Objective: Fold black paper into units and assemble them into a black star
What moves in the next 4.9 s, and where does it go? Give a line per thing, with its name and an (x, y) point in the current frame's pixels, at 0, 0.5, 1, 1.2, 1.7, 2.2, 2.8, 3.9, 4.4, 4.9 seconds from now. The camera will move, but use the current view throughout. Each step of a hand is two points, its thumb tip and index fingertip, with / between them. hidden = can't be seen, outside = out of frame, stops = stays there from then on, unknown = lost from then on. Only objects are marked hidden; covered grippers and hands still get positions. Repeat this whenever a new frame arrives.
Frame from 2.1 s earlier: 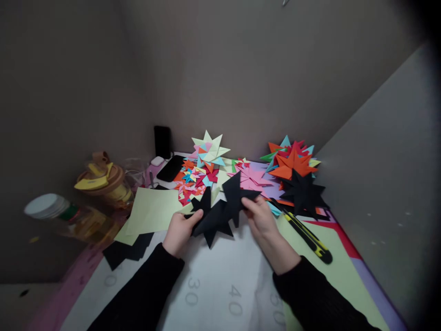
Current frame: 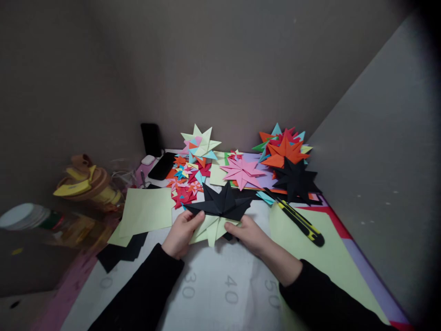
pale green folded paper units: (212, 230) (217, 231) (183, 226) (174, 224) (151, 218) stops
black folded paper unit: (219, 202) (220, 206) (219, 215) (215, 229) (204, 225) (203, 234) (198, 239) (198, 222) (205, 224) (206, 223)
black folded paper unit: hidden hidden (243, 206) (235, 205) (238, 216) (235, 215) (224, 226) (229, 209) (228, 214) (228, 215)
left hand: (207, 213)/(209, 212) (209, 228)/(211, 212) (183, 203)/(176, 185) (208, 219)/(205, 210) (196, 212)/(194, 207) (196, 216)/(196, 207) (191, 212)/(199, 208) (198, 211)/(198, 209) (204, 213)/(201, 212) (205, 214)/(202, 213)
right hand: (224, 224)/(219, 216) (234, 212)/(232, 207) (234, 209)/(237, 207) (237, 205)/(236, 210) (252, 200)/(268, 185) (236, 206)/(236, 212) (227, 219)/(231, 225) (237, 208)/(243, 213) (234, 213)/(240, 224) (234, 213)/(241, 223)

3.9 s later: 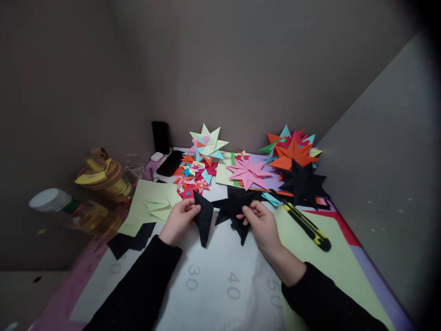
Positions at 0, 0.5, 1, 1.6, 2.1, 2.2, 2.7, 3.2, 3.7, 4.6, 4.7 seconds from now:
black folded paper unit: (204, 217) (210, 219) (211, 219) (210, 220) (211, 220) (211, 220) (212, 220) (211, 217) (209, 212) (215, 216) (214, 214)
black folded paper unit: (234, 207) (233, 212) (233, 212) (231, 217) (231, 216) (231, 216) (231, 216) (233, 214) (233, 215) (230, 262) (227, 259)
left hand: (204, 206)/(204, 205) (209, 209)/(207, 208) (211, 209)/(207, 209) (208, 208)/(204, 210) (208, 209)/(203, 212) (208, 209)/(203, 212) (208, 211)/(204, 216) (206, 209)/(203, 215) (202, 207)/(201, 210) (203, 216)/(213, 211) (204, 215)/(211, 209)
right hand: (243, 205)/(248, 211) (239, 210)/(245, 221) (239, 210)/(245, 221) (239, 215)/(246, 223) (241, 215)/(248, 223) (240, 216)/(248, 224) (240, 214)/(246, 222) (243, 217)/(246, 227) (248, 215)/(253, 226) (241, 241)/(223, 239) (240, 242)/(222, 237)

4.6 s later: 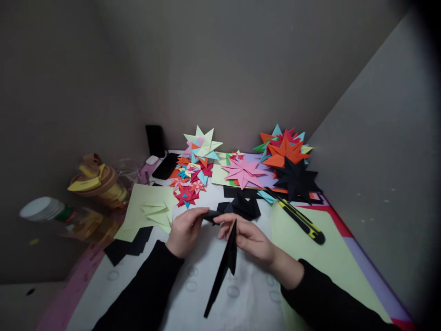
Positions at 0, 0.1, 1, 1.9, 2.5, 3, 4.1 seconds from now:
black folded paper unit: (211, 216) (210, 215) (200, 206) (218, 230) stops
black folded paper unit: (227, 260) (223, 258) (249, 200) (231, 213) (226, 216) (223, 215) (219, 209)
left hand: (200, 217)/(209, 212) (200, 216)/(208, 210) (191, 207)/(194, 199) (211, 223)/(213, 218) (216, 225)/(208, 199) (211, 218)/(211, 215) (207, 212)/(203, 206)
right hand: (236, 239)/(220, 238) (236, 240)/(218, 237) (266, 196)/(270, 208) (243, 207)/(246, 216) (232, 216)/(231, 219) (229, 214)/(229, 220) (226, 225)/(227, 207)

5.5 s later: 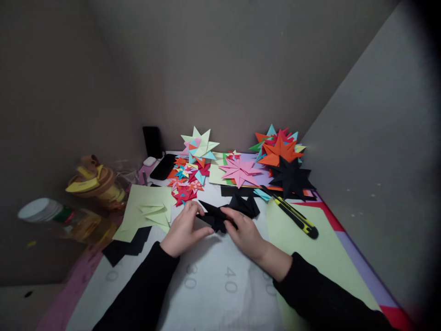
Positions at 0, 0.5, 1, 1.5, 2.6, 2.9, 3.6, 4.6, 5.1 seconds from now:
black folded paper unit: (214, 221) (215, 223) (216, 220) (220, 226) (215, 222) (212, 226) (214, 228) (212, 232) (216, 221)
black folded paper unit: (215, 212) (214, 210) (216, 206) (219, 211) (226, 206) (222, 208) (222, 210) (224, 215) (231, 208)
left hand: (210, 228)/(204, 216) (204, 215)/(196, 218) (207, 213)/(211, 205) (210, 218)/(212, 216) (213, 216)/(212, 211) (215, 216)/(216, 220) (217, 221)/(214, 216) (219, 226)/(216, 220) (209, 211)/(207, 217)
right hand: (229, 221)/(220, 209) (226, 222)/(223, 207) (226, 220)/(225, 205) (227, 215)/(224, 214) (223, 213)/(226, 220) (224, 212)/(224, 225) (219, 220)/(224, 223) (218, 223)/(223, 225) (227, 214)/(237, 222)

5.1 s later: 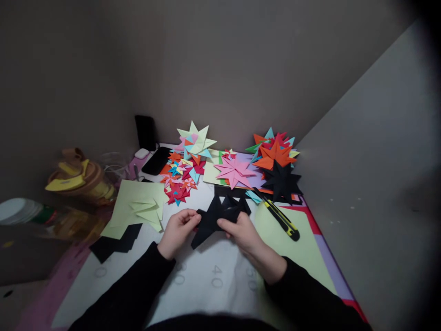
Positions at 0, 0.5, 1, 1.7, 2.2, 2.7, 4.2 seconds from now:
black folded paper unit: (208, 224) (269, 196) (258, 196) (223, 229) (221, 195) (214, 191) (215, 173)
black folded paper unit: (223, 212) (281, 196) (271, 196) (242, 221) (237, 188) (229, 180) (234, 162)
black folded paper unit: hidden (224, 216) (210, 205) (209, 219) (211, 214) (198, 236) (198, 236)
left hand: (202, 215)/(199, 219) (213, 214)/(210, 210) (198, 198)/(197, 193) (210, 210)/(207, 194) (195, 202)/(195, 204) (221, 180)/(223, 170) (213, 164)/(208, 160)
right hand: (219, 218)/(228, 226) (271, 203)/(273, 209) (267, 203)/(270, 211) (232, 226)/(229, 209) (231, 192)/(231, 192) (224, 188)/(219, 187) (230, 167)/(229, 171)

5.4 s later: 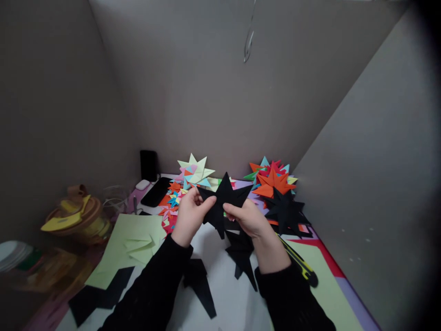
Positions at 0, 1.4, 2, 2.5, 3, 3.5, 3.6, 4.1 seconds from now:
left hand: (216, 198)/(211, 195) (204, 195)/(204, 192) (204, 198)/(202, 199) (203, 197)/(204, 200) (203, 202)/(211, 199) (205, 201)/(210, 200) (203, 197)/(206, 191) (200, 194)/(197, 195)
right hand: (223, 205)/(226, 209) (224, 205)/(229, 211) (223, 206)/(225, 214) (228, 205)/(231, 214) (230, 207)/(233, 213) (228, 206)/(232, 213) (228, 204)/(234, 212) (232, 199)/(237, 208)

